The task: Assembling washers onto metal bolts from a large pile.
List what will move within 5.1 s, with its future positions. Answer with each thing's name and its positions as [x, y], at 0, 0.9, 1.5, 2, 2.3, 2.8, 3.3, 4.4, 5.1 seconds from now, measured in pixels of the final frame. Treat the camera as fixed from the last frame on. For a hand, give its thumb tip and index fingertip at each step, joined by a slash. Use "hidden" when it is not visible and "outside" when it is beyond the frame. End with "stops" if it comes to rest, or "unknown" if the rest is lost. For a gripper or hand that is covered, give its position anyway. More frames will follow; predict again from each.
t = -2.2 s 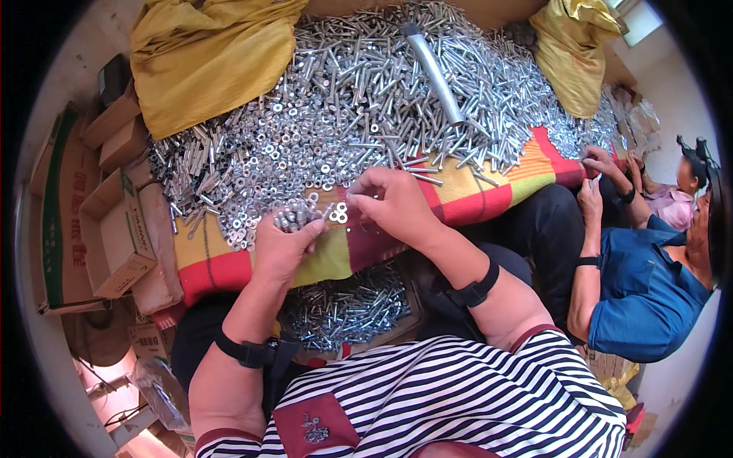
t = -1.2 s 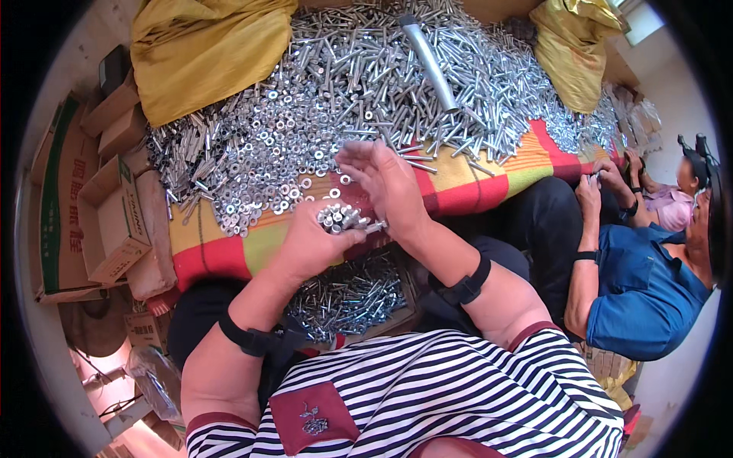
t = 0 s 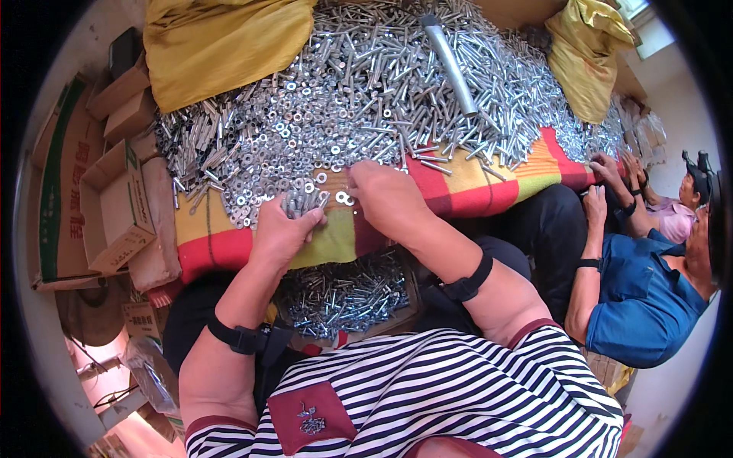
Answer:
bunch of metal bolts: [301, 203] [300, 190] [310, 197] [323, 187] [349, 213] [319, 219] [308, 196] [297, 192] [306, 184]
left hand: [321, 214]/[317, 210] [324, 196]/[319, 191] [334, 204]/[328, 197] [346, 201]/[345, 190] [368, 223]/[364, 214] [339, 238]/[338, 233] [334, 203]/[329, 202] [321, 195]/[318, 191] [332, 197]/[329, 191]
right hand: [360, 191]/[361, 183] [361, 165]/[369, 165] [354, 184]/[350, 183] [356, 182]/[360, 189] [402, 136]/[358, 139] [366, 180]/[366, 175] [354, 183]/[358, 180] [359, 176]/[358, 172] [341, 180]/[347, 187]

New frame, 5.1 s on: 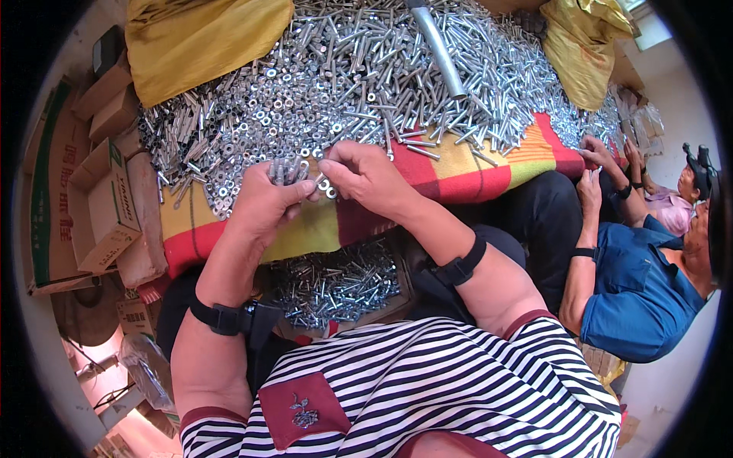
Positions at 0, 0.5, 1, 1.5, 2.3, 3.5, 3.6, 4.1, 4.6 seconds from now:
bunch of metal bolts: [287, 173] [259, 176] [287, 200] [265, 185] [306, 197] [294, 180] [295, 179] [293, 175] [287, 172]
left hand: [315, 186]/[312, 180] [291, 184]/[287, 181] [298, 195]/[304, 197] [290, 190]/[287, 189] [324, 209]/[324, 202] [320, 189]/[314, 182] [319, 190]/[316, 184] [320, 186]/[317, 182] [313, 182]/[310, 178]
right hand: [324, 168]/[331, 174] [343, 160]/[325, 154] [346, 171]/[345, 166] [344, 166]/[341, 162] [346, 195]/[350, 193] [341, 175]/[339, 173] [344, 173]/[340, 172] [344, 173]/[344, 167] [324, 164]/[331, 170]

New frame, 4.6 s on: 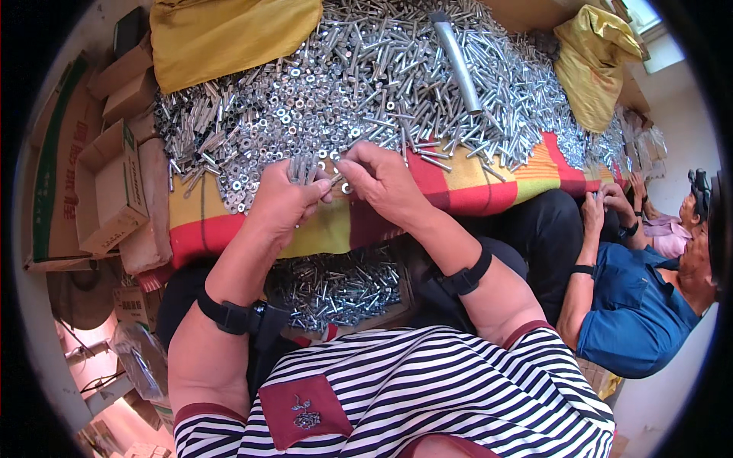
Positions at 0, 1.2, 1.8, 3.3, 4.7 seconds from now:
bunch of metal bolts: [304, 172] [304, 191] [305, 194] [282, 176] [319, 168]
left hand: [329, 184]/[326, 179] [326, 198]/[324, 203] [321, 202]/[321, 194] [306, 181]/[303, 180] [341, 181]/[340, 176]
right hand: [341, 166]/[347, 173] [360, 168]/[370, 163] [340, 182]/[340, 186] [355, 162]/[357, 157] [350, 164]/[357, 174]

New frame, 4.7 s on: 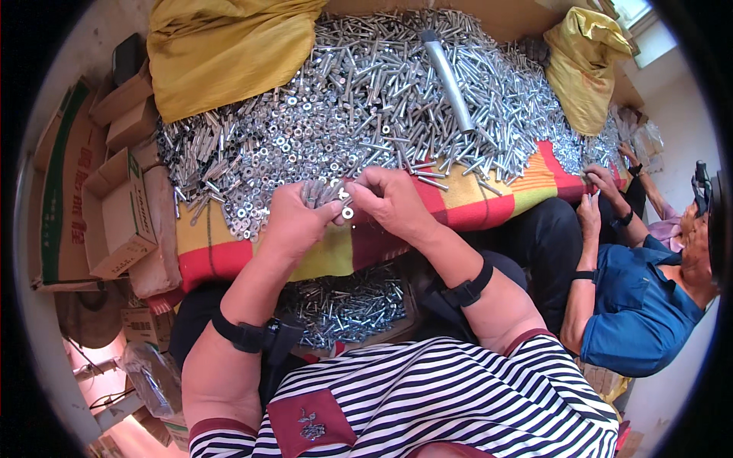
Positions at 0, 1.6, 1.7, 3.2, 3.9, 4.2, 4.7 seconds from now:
bunch of metal bolts: [320, 194] [328, 223] [331, 222] [309, 205] [327, 216] [309, 243] [309, 218]
left hand: [342, 205]/[340, 201] [344, 229]/[343, 226] [346, 229]/[345, 226] [329, 214]/[330, 214] [346, 222]/[344, 222] [328, 254]/[324, 253] [323, 222]/[324, 224]
right hand: [349, 189]/[357, 198] [364, 214]/[365, 215] [364, 216]/[365, 217] [351, 204]/[340, 194] [384, 170]/[346, 162] [359, 184]/[355, 180] [356, 194]/[357, 190]

